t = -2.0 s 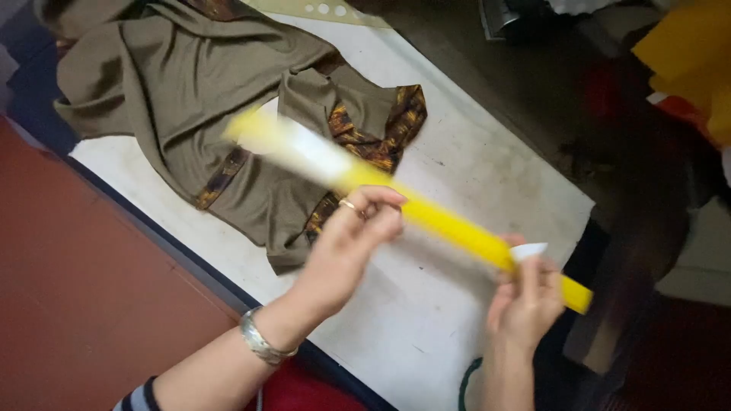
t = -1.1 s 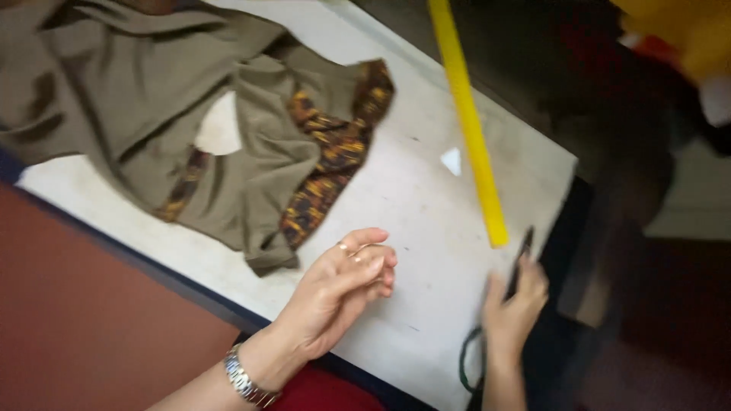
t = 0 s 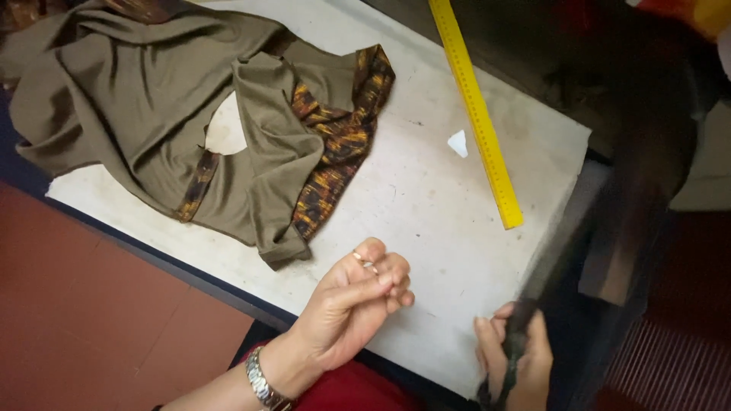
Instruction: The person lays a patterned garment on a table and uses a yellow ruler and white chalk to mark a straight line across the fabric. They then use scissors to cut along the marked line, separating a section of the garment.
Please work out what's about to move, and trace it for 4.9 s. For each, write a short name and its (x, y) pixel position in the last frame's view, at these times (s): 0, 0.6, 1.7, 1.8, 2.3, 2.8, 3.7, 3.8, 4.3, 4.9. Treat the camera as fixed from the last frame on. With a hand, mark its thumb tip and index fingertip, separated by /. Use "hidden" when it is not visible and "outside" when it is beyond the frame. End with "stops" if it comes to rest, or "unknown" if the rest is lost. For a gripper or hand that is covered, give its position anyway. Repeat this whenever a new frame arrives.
green-handled scissors: (523, 314) (423, 298) (431, 295) (430, 295) (434, 295) (444, 296) (521, 295) (521, 298) (519, 281) (446, 262)
left hand: (395, 281)/(367, 265) (377, 264)/(350, 267) (385, 271)/(354, 277) (384, 270)/(354, 276) (382, 271)/(351, 273) (377, 275)/(335, 272) (357, 247)/(354, 241) (354, 247)/(351, 241) (322, 265)/(318, 244) (120, 130)/(130, 130)
right hand: (480, 318)/(497, 319) (397, 353)/(444, 311) (400, 336)/(453, 308) (401, 335)/(453, 307) (412, 332)/(460, 300) (424, 338)/(471, 297) (499, 296)/(515, 305) (499, 297)/(517, 308) (492, 303)/(525, 304) (366, 211)/(379, 192)

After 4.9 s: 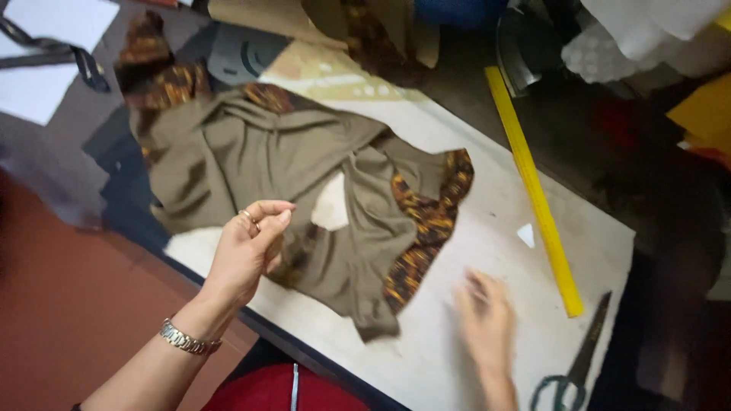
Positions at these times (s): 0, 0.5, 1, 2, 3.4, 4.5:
patterned garment with olive lining: (311, 194) (312, 197) (309, 196) (303, 218) (299, 87) (290, 142)
left hand: (288, 214)/(291, 213) (232, 168)/(233, 151) (302, 114)/(308, 99) (208, 174)/(216, 173) (73, 25)/outside (89, 163)/(101, 163)
right hand: (460, 291)/(469, 273) (477, 259)/(486, 264) (496, 242)/(503, 236) (541, 277)/(546, 275) (567, 271)/(564, 262) (456, 300)/(455, 297)

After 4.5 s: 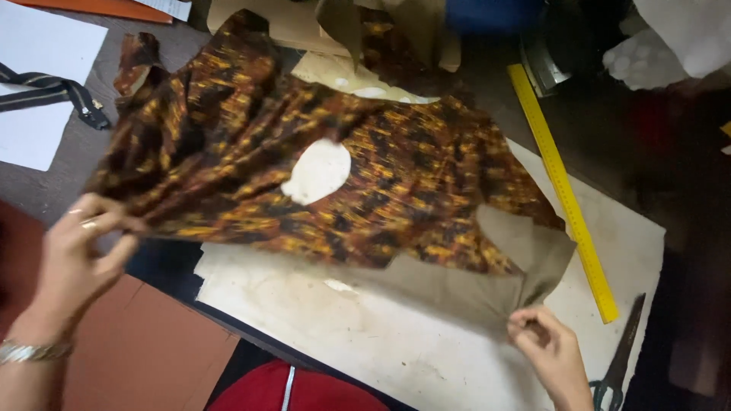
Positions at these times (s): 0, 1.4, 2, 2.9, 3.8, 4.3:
yellow ruler: (560, 186) (560, 186) (560, 186) (488, 184) (185, 192) (251, 215)
white tailor's chalk: (561, 244) (561, 244) (565, 240) (605, 247) (356, 300) (371, 293)
patterned garment with olive lining: (326, 177) (321, 202) (320, 210) stops
left hand: (131, 229)/(143, 228) (338, 227)/(341, 184) (296, 237)/(302, 211) (274, 228)/(278, 203) (252, 235)/(242, 223) (275, 256)/(269, 219)
right hand: (511, 330)/(509, 326) (450, 261)/(458, 235) (560, 244)/(574, 245) (609, 254)/(609, 251) (347, 298)/(342, 299) (368, 289)/(372, 295)

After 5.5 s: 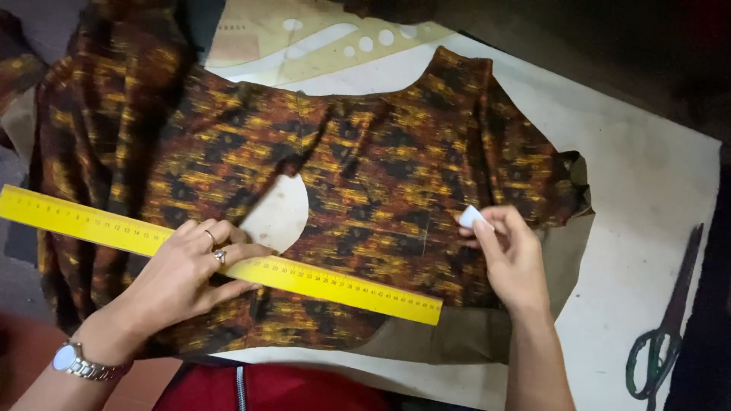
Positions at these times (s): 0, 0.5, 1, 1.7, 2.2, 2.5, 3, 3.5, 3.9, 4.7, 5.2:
yellow ruler: (223, 257) (220, 255) (219, 239) (221, 230) (214, 229) (215, 227) (217, 228) (214, 234) (206, 232) (212, 224) (212, 224)
white tailor's chalk: (472, 218) (464, 200) (476, 206) (345, 222) (318, 218) (320, 217) (389, 229) (444, 278) (424, 280) stops
left hand: (253, 286)/(271, 251) (256, 285)/(272, 249) (250, 263)/(265, 225) (278, 242)/(281, 230) (292, 246)/(304, 225) (293, 245)/(305, 223) (285, 253)/(296, 231) (249, 260)/(263, 225) (251, 258)/(266, 228) (249, 253)/(267, 223) (248, 251)/(266, 224)
right hand: (476, 223)/(474, 223) (465, 201)/(464, 202) (483, 211)/(482, 211) (349, 225)/(339, 217) (322, 219)/(314, 217) (322, 220)/(317, 215) (391, 234)/(381, 226) (444, 282)/(443, 279) (421, 284)/(420, 273) (418, 279)/(419, 270) (419, 277)/(419, 270)

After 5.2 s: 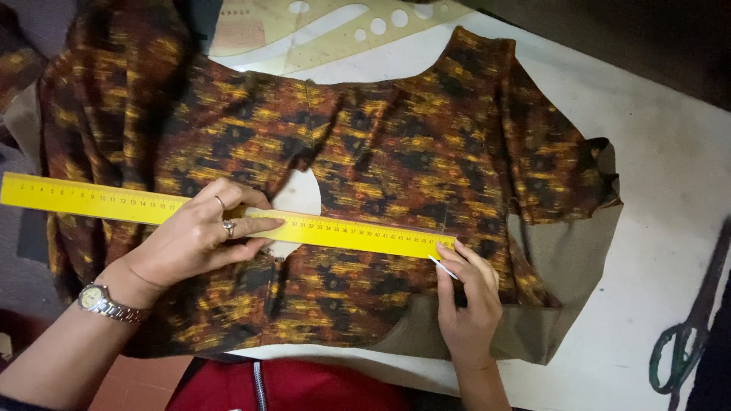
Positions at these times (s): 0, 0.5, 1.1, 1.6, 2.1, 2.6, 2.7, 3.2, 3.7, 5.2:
white tailor's chalk: (443, 267) (443, 266) (443, 266) (444, 266) (445, 264) (472, 183) (472, 180) (482, 177) (487, 200) (462, 266)
left hand: (264, 245)/(283, 217) (265, 242)/(284, 215) (267, 244)/(284, 216) (267, 243)/(284, 219) (266, 242)/(286, 216) (265, 241)/(287, 215) (266, 244)/(286, 216) (270, 256)/(288, 229) (269, 250)/(293, 222) (278, 241)/(292, 215)
right hand: (440, 270)/(440, 263) (438, 270)/(440, 260) (439, 269)/(441, 260) (438, 268)/(442, 258) (441, 267)/(441, 259) (474, 184)/(476, 187) (473, 180)/(474, 183) (483, 176)/(487, 181) (489, 199)/(489, 202) (458, 268)/(457, 257)

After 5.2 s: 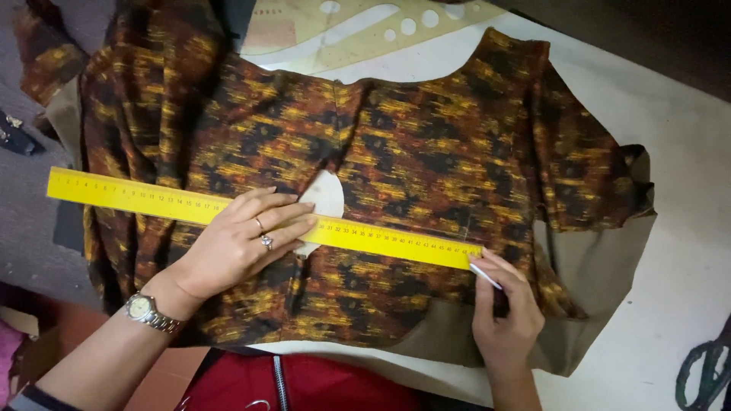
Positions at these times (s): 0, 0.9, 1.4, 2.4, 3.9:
left hand: (300, 242)/(315, 218) (293, 237)/(318, 222) (291, 237)/(318, 223) (293, 239)/(318, 224) (364, 283)/(359, 240)

